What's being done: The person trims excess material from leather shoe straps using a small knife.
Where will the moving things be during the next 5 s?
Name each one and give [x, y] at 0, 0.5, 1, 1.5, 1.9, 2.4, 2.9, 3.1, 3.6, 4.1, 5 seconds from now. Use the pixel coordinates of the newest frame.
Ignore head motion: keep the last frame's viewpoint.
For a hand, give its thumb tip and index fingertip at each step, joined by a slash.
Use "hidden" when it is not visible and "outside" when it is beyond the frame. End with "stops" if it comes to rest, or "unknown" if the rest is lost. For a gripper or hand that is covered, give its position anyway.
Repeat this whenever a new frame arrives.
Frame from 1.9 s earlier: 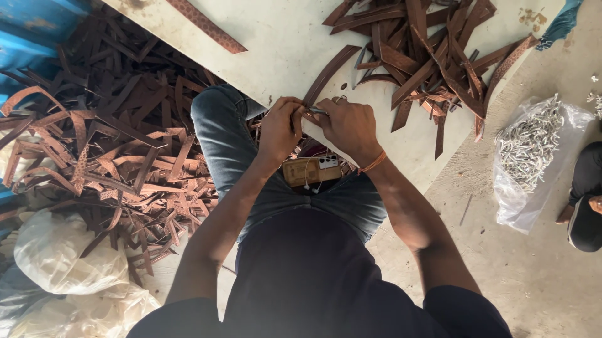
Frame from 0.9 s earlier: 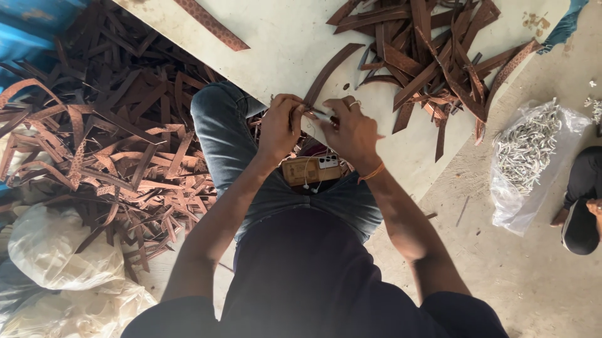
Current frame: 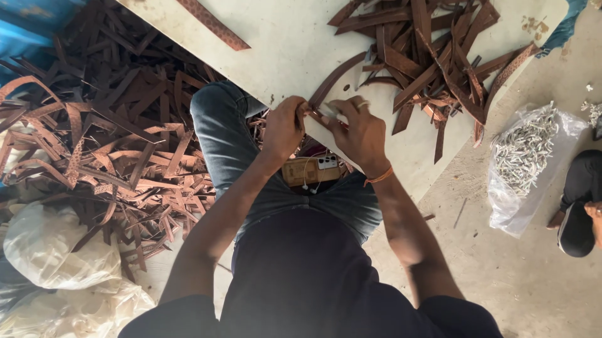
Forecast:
small red-handled metal snips: [329, 113] [325, 110] [322, 110] [323, 111] [321, 127] [242, 158] [473, 94] [422, 140] [400, 140] [390, 125] [342, 100]
brown V-shaped leather strap: [316, 98] [318, 98] [316, 98] [318, 98] [322, 110] [257, 92] hidden hidden hidden hidden hidden
brown V-shaped leather strap: [478, 115] [478, 115] [478, 115] [478, 115] [478, 115] [478, 115] [494, 100] [412, 109] [331, 139] [321, 125] [306, 96]
left hand: [303, 106]/[304, 105] [306, 108]/[303, 107] [302, 108]/[301, 106] [303, 110]/[303, 108] [293, 116]/[297, 117] [268, 150]/[279, 141] [294, 146]/[298, 151] [329, 158]/[327, 135] [309, 107]/[313, 97] [324, 136]/[310, 121] [309, 104]/[305, 92]
right hand: [322, 118]/[335, 102] [319, 115]/[330, 105] [317, 113]/[329, 109] [319, 114]/[329, 109] [324, 127]/[332, 116] [270, 164]/[258, 146] [463, 89]/[476, 79] [413, 110]/[420, 109] [395, 121]/[386, 123] [390, 113]/[382, 114] [344, 100]/[345, 93]

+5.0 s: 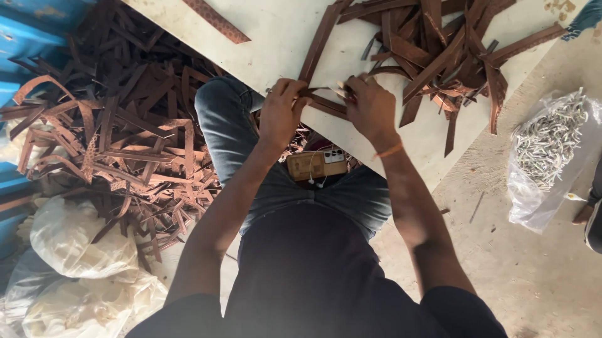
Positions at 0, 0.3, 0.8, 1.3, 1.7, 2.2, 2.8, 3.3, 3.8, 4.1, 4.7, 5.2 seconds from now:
small red-handled metal snips: [342, 93] [328, 107] [331, 106] [332, 105] [326, 102] [325, 102] [322, 105] [328, 105] [326, 107] [321, 107] [318, 104] [323, 107]
brown V-shaped leather strap: [305, 90] [316, 85] [313, 90] [316, 91] [315, 91] [318, 92] [317, 92] [317, 95] stops
left hand: [308, 99]/[304, 86] [306, 105]/[312, 91] [301, 98]/[307, 91] [310, 99]/[309, 96] [310, 100]/[310, 97] [308, 99]/[309, 95] [310, 101]/[310, 96] [307, 97]/[308, 94] [303, 102]/[303, 100] stops
right hand: [344, 93]/[345, 85] [315, 111]/[320, 106] [326, 110]/[331, 92] [331, 109]/[334, 94] [325, 106]/[328, 94] [328, 107]/[328, 97] [322, 107]/[325, 96] [324, 107]/[330, 100] [324, 111]/[332, 101] stops

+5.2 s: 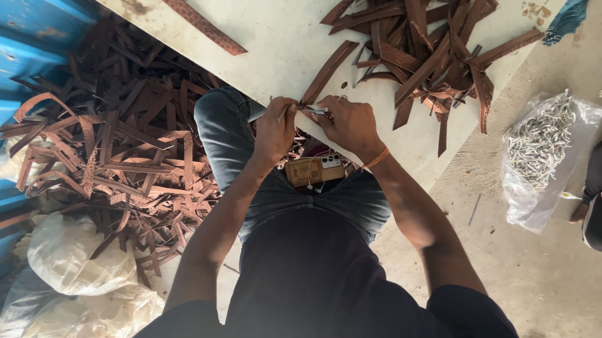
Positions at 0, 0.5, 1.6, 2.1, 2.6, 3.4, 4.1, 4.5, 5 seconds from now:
small red-handled metal snips: [317, 111] [315, 109] [233, 154] [453, 46] [434, 59] [333, 115] [327, 120] [347, 129] [324, 116]
brown V-shaped leather strap: [307, 100] [307, 100] [157, 114] hidden hidden hidden hidden hidden hidden
brown V-shaped leather strap: hidden hidden hidden [433, 59] [418, 69] [314, 103] stops
left hand: [294, 105]/[294, 104] [295, 107]/[294, 104] [282, 133]/[287, 137] [295, 142]/[300, 143] [296, 144]/[299, 146] [313, 126]/[311, 119] [313, 121]/[315, 107] [312, 109]/[309, 107] [313, 109]/[312, 107]
right hand: [314, 115]/[322, 107] [310, 113]/[316, 106] [245, 157]/[238, 126] [433, 48]/[451, 56] [427, 64]/[443, 60] [331, 119]/[332, 102] [314, 120]/[319, 118] [329, 124]/[337, 107] [325, 121]/[327, 112]

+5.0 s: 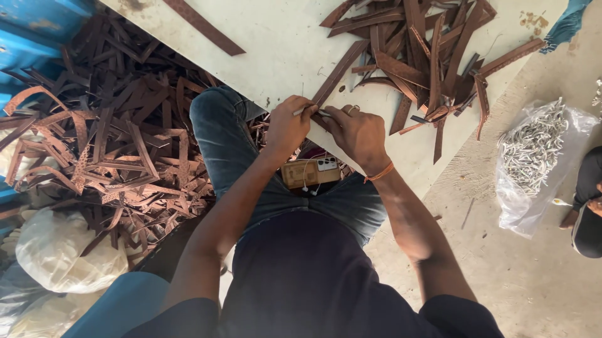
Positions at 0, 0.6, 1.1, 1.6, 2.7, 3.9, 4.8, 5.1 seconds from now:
thin grey trim strip: [301, 111] [290, 96] [289, 103] [291, 112] [288, 105] [282, 107] [285, 112] [285, 113]
left hand: [314, 107]/[313, 105] [309, 102]/[308, 105] [309, 106]/[308, 105] [309, 110]/[310, 107] [304, 104]/[304, 105] [300, 103]/[302, 107] stops

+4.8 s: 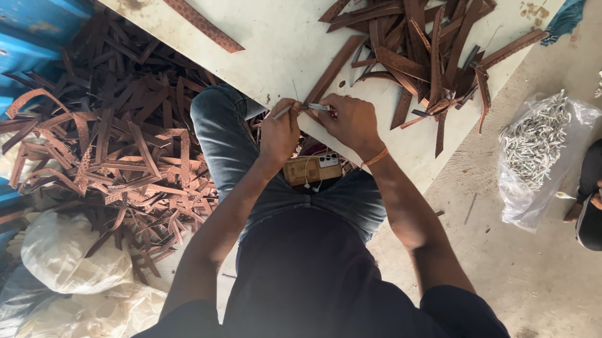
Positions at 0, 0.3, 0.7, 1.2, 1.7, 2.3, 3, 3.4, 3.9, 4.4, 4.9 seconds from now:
small red-handled metal snips: [320, 107] [320, 108] [315, 108] [314, 111] [307, 109] [309, 108] [316, 114] [229, 158] [452, 93] [350, 129] [328, 124]
brown V-shaped leather strap: [311, 100] [311, 100] [309, 100] [305, 103] [304, 100] [300, 99] [289, 107] [148, 88] hidden hidden hidden
brown V-shaped leather strap: hidden hidden hidden hidden hidden hidden hidden hidden [443, 86] [319, 123] [313, 105]
thin grey trim strip: [283, 112] [283, 113] [265, 108] [266, 104] [267, 96] [258, 100] [205, 113] hidden hidden hidden hidden
left hand: [298, 105]/[298, 107] [297, 105]/[297, 107] [292, 103]/[296, 105] [284, 99]/[288, 105] [280, 95]/[286, 102] [274, 99]/[281, 103] [212, 119]/[224, 119] [252, 141]/[249, 137] [293, 137]/[297, 135] [316, 113]/[324, 112] [310, 117]/[314, 108]
right hand: [314, 112]/[324, 105] [314, 113]/[325, 107] [312, 110]/[321, 109] [311, 115]/[319, 108] [304, 114]/[311, 109] [302, 108]/[310, 102] [319, 123]/[319, 110] [238, 171]/[231, 142] [429, 94]/[454, 85] [341, 127]/[346, 112] [331, 122]/[333, 107]

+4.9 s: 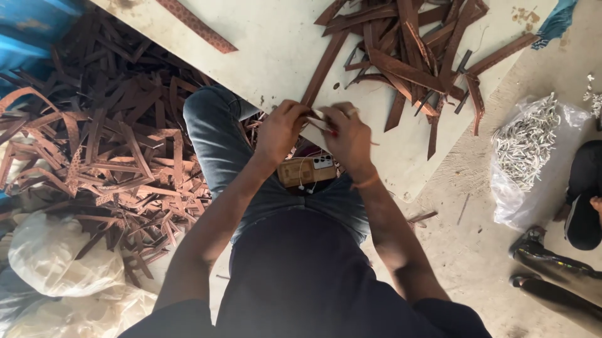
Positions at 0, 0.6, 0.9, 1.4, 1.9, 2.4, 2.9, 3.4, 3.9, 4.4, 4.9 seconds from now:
small red-handled metal snips: [322, 124] [321, 119] [327, 119] [324, 124] [316, 118] [310, 114] stops
left hand: [304, 117]/[307, 109] [306, 121]/[307, 107] [305, 109]/[305, 109] [305, 110]/[306, 109] [303, 112]/[304, 109] [302, 113]/[303, 110] [301, 115]/[303, 110] [296, 111]/[297, 111] stops
right hand: [324, 122]/[326, 108] [308, 118]/[313, 106] [325, 123]/[324, 110] [318, 122]/[325, 108] [320, 122]/[324, 111] [316, 120]/[317, 111] [316, 119]/[318, 112] [318, 118]/[319, 110] [315, 118]/[315, 111] stops

